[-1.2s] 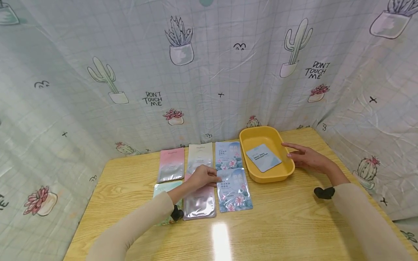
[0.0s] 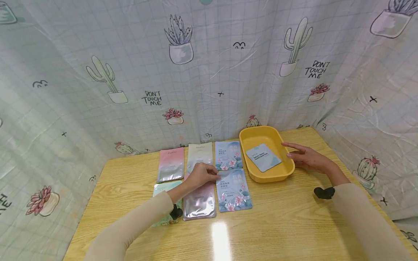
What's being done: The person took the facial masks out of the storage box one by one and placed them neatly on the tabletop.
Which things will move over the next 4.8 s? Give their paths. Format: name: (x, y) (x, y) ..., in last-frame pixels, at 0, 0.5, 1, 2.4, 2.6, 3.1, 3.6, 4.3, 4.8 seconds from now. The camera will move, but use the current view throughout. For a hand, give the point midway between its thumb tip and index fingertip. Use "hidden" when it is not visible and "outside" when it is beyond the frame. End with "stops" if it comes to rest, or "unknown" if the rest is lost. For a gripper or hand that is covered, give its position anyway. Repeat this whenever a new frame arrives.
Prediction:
light blue sachet with black text: (264, 157) (264, 157) (264, 157) (264, 157) (267, 159) (269, 164) (272, 163) (272, 165) (275, 168)
left hand: (219, 177) (216, 169) (228, 157) (268, 145) (267, 147) (264, 151) (265, 152) (269, 162) (267, 170)

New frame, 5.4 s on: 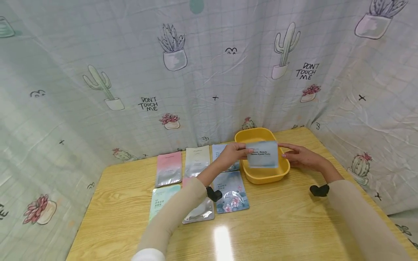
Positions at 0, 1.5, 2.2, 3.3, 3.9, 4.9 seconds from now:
light blue sachet with black text: (263, 154) (195, 153) (177, 174) (157, 234) (165, 245) (163, 243)
left hand: (249, 155) (178, 156) (168, 171) (146, 223) (154, 233) (151, 232)

